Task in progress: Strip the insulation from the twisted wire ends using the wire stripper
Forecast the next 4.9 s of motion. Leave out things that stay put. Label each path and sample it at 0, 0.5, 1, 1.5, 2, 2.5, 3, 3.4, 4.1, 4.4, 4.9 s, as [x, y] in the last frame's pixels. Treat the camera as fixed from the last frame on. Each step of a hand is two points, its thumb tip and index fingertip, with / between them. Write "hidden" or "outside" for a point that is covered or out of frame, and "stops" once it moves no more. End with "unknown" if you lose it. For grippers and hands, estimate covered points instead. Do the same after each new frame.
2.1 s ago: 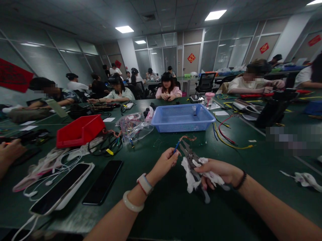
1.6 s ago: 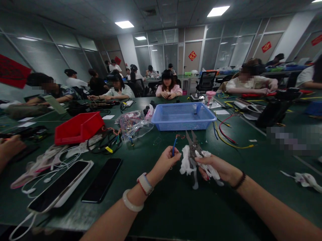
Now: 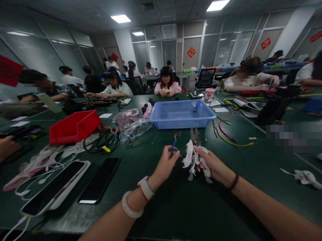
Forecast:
metal wire stripper: [196, 145] [195, 147] [195, 146] [195, 145] [196, 146] [193, 147] [190, 149] [191, 149] [191, 150] stops
blue wire with twisted copper end: [175, 143] [178, 146] [184, 150] [185, 149] [184, 149] [182, 149] stops
crumpled white tissue padding: [195, 157] [193, 159] [194, 159] [195, 161] [196, 163] [194, 163] [193, 166] [194, 165] [193, 167] stops
left hand: [179, 152]/[176, 149] [191, 164]/[189, 161] [190, 165]/[191, 172] [192, 167]/[193, 165] [189, 163]/[190, 163] [192, 168]/[189, 161] [190, 169]/[191, 169] [191, 165]/[189, 163] [185, 162]/[185, 164] [189, 164]/[188, 165] [189, 166]/[188, 168]
right hand: [193, 148]/[193, 156] [190, 153]/[190, 155] [196, 146]/[195, 155] [194, 149]/[192, 149] [194, 149]/[192, 149] [190, 151]/[187, 149] [190, 163]/[185, 152] [191, 162]/[187, 152] [190, 160]/[188, 154] [189, 163]/[186, 155] [192, 163]/[188, 155]

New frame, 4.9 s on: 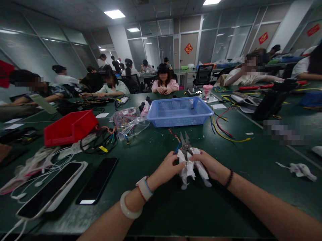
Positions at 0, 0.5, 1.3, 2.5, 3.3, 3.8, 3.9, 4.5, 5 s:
metal wire stripper: [187, 149] [186, 148] [187, 148] [190, 146] [192, 144] [208, 134] [207, 136] [198, 140] [193, 144]
crumpled white tissue padding: [191, 165] [188, 165] [188, 165] [191, 163] [193, 163] [201, 145] [202, 144] [204, 142] [202, 141]
left hand: [186, 163]/[185, 165] [184, 166]/[185, 164] [187, 166]/[189, 162] [189, 165]/[189, 166] [191, 166]/[191, 171] [184, 159]/[182, 143] [182, 158]/[178, 140] [177, 150]/[181, 154] [179, 152]/[182, 156]
right hand: [189, 160]/[185, 152] [189, 163]/[183, 154] [184, 160]/[181, 152] [185, 158]/[186, 150] [188, 156]/[183, 156] [197, 142]/[197, 142] [198, 141]/[197, 141] [205, 144]/[199, 137] [205, 145]/[199, 132]

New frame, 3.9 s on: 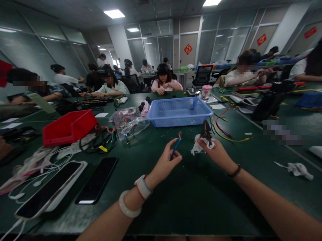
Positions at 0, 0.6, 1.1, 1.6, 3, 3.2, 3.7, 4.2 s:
metal wire stripper: [206, 135] [197, 140] [192, 143] [192, 144] [191, 146] stops
blue wire with twisted copper end: [177, 145] [179, 143] [182, 147] [184, 148] [183, 152] [184, 152] [186, 150] [186, 151]
left hand: [182, 158]/[177, 140] [177, 150]/[181, 153] [179, 152]/[182, 156] [180, 154]/[183, 157] [181, 157]/[185, 157] [182, 156]/[185, 158] [182, 157]/[186, 157] [182, 156]/[186, 155]
right hand: [197, 141]/[197, 141] [205, 143]/[198, 136] [204, 144]/[199, 131] [207, 144]/[199, 131] [204, 142]/[198, 138] [204, 143]/[199, 139] [206, 141]/[199, 134] [209, 142]/[199, 132]

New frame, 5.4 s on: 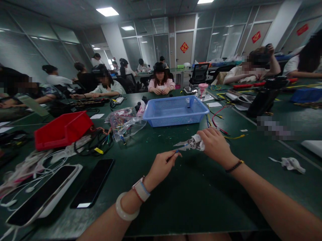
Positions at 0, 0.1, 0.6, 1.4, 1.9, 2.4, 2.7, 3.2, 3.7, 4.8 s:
blue wire with twisted copper end: [178, 152] [177, 152] [179, 151] [180, 153] [182, 155] stops
crumpled white tissue padding: [198, 141] [198, 141] [199, 140] [198, 140] [195, 141] [195, 143] [197, 146] [198, 149] [197, 143] [199, 144]
left hand: [178, 155]/[182, 157] [178, 155]/[182, 157] [179, 154]/[184, 156] [181, 156]/[186, 157] [185, 163]/[188, 159] [186, 165]/[188, 161] [186, 164]/[189, 160] [186, 164]/[189, 160] [185, 162]/[188, 159] [184, 161]/[188, 161]
right hand: [202, 139]/[197, 135] [202, 140]/[198, 136] [202, 141]/[197, 135] [205, 142]/[194, 131] [204, 143]/[192, 131] [200, 142]/[196, 138] [199, 145]/[194, 144] [198, 148]/[193, 148] [199, 145]/[191, 138] [199, 143]/[196, 142]

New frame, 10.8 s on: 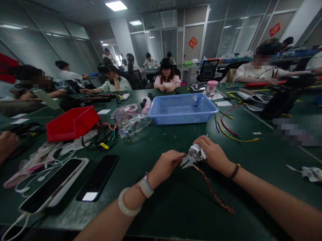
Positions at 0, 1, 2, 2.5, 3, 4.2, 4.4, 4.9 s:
metal wire stripper: [192, 157] [191, 157] [192, 158] [191, 158] [191, 159] [195, 146] stops
blue wire with twisted copper end: [192, 163] [191, 164] [191, 165] [192, 165] [191, 165] [191, 150] [187, 150] [188, 153]
crumpled white tissue padding: [197, 151] [196, 150] [198, 152] [197, 150] [197, 152] [206, 143] stops
right hand: [200, 150]/[193, 145] [199, 152]/[192, 143] [200, 150]/[195, 145] [199, 153]/[191, 143] [199, 151]/[194, 146] [208, 141]/[204, 138] [204, 144]/[204, 140] [208, 142]/[203, 137]

